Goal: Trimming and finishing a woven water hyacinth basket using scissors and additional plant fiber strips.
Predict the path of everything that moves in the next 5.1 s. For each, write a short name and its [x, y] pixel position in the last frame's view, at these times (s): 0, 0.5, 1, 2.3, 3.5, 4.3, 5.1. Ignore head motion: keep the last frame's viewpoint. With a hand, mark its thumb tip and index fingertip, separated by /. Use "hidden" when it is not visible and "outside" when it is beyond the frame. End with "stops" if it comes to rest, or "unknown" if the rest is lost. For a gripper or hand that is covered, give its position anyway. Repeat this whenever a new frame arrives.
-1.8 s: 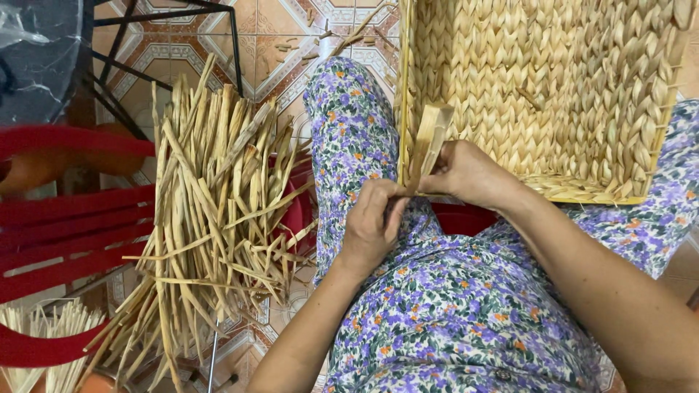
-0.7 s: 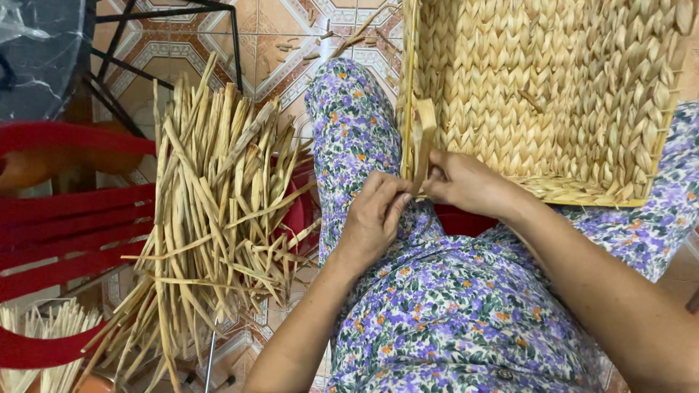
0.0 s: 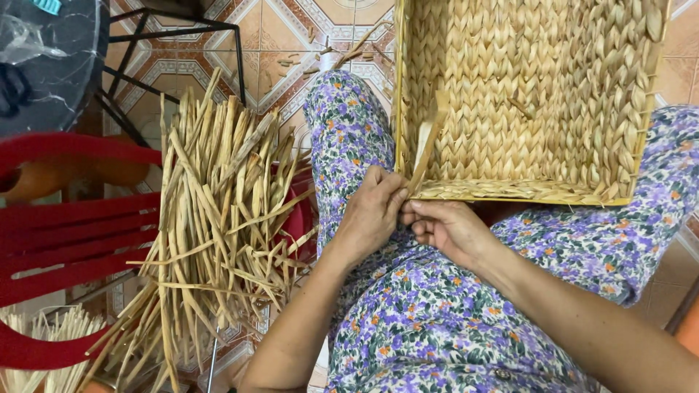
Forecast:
flat dried fiber strip: [429, 140] [419, 287] [383, 257] [439, 95] [442, 152] [411, 157] [413, 157]
left hand: [403, 191]/[403, 189] [405, 190]/[402, 174] [403, 191]/[400, 179] [411, 206]/[413, 191] [416, 207]/[413, 193] [407, 202]/[400, 186] [402, 194]/[402, 187]
right hand: [418, 204]/[408, 209] [447, 314]/[442, 306] [411, 226]/[404, 213] [448, 44]/outside [440, 169]/[436, 164] [410, 191]/[412, 172] [412, 206]/[402, 215]

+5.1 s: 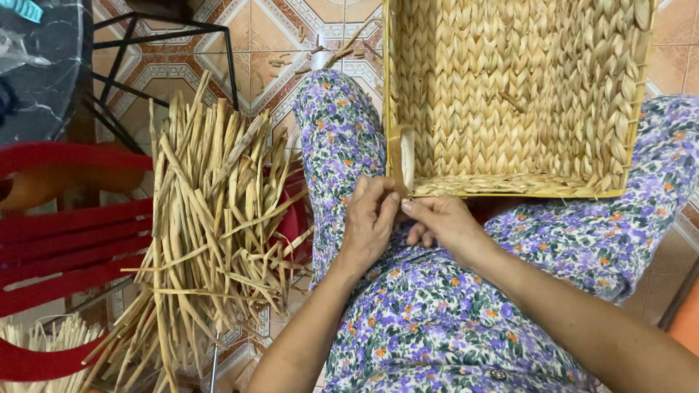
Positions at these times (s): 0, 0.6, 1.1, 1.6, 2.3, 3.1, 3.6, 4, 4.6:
flat dried fiber strip: [405, 156] [415, 277] [487, 231] [443, 92] [455, 148] [434, 160] [421, 160] [422, 181] [463, 291]
left hand: [396, 195]/[396, 188] [398, 192]/[393, 184] [402, 204]/[399, 192] [410, 204]/[413, 192] [420, 206]/[415, 197] [411, 205]/[405, 188] [410, 198]/[408, 179] [407, 193]/[403, 178] [402, 192]/[396, 177]
right hand: [407, 206]/[398, 215] [428, 248]/[409, 225] [500, 264]/[487, 255] [433, 114]/[437, 81] [441, 138]/[437, 148] [416, 201]/[423, 182] [453, 213]/[447, 209] [430, 237]/[427, 254] [428, 268]/[423, 255]

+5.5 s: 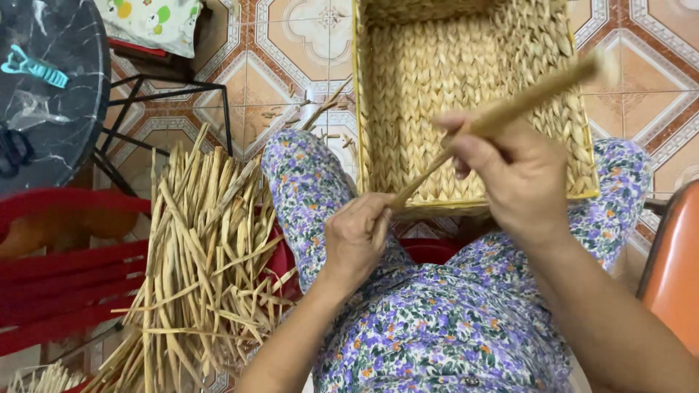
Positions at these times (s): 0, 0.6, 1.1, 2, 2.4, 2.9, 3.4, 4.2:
woven water hyacinth basket: [470, 100] [470, 95] [474, 93] [486, 93] [482, 93] [481, 93] [478, 93] [473, 94]
flat dried fiber strip: [491, 122] [436, 106] [414, 137] [398, 150] [394, 149] [402, 151] [395, 161] [385, 251]
left hand: [389, 208]/[394, 201] [395, 197]/[391, 194] [398, 205]/[389, 186] [403, 202]/[392, 191] [397, 192]/[389, 190] [397, 191]/[392, 193] [399, 188]/[388, 193] [393, 186]/[384, 190]
right hand: [455, 139]/[448, 118] [454, 56]/[449, 48] [416, 159]/[416, 164] [413, 190]/[406, 183] [410, 189]/[410, 187] [422, 194]/[424, 177] [405, 208]/[414, 202] [392, 233]/[391, 224]

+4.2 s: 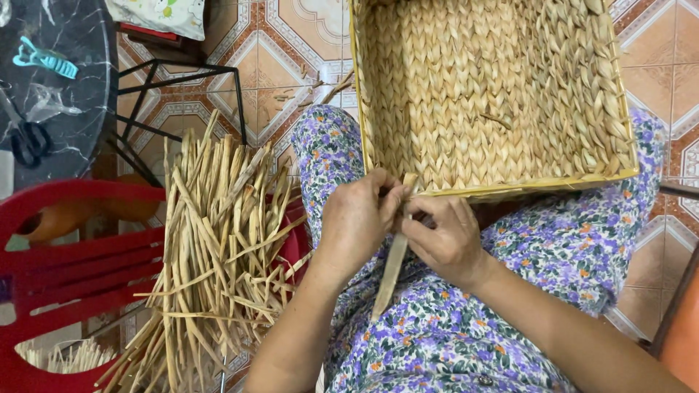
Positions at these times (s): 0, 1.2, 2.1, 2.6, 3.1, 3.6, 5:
flat dried fiber strip: [395, 253] [430, 99] [428, 151] [426, 156] [418, 161] [436, 274] [440, 134]
left hand: [403, 186]/[394, 191] [413, 195]/[413, 189] [420, 205]/[405, 194] [418, 204]/[416, 193] [412, 183]/[412, 197] [413, 180]/[409, 195] [427, 208]/[416, 195]
right hand: [402, 234]/[402, 226] [441, 69]/[424, 57] [424, 189]/[420, 179] [430, 187]/[435, 184] [434, 209]/[432, 197] [448, 258]/[428, 240] [453, 105]/[442, 107]

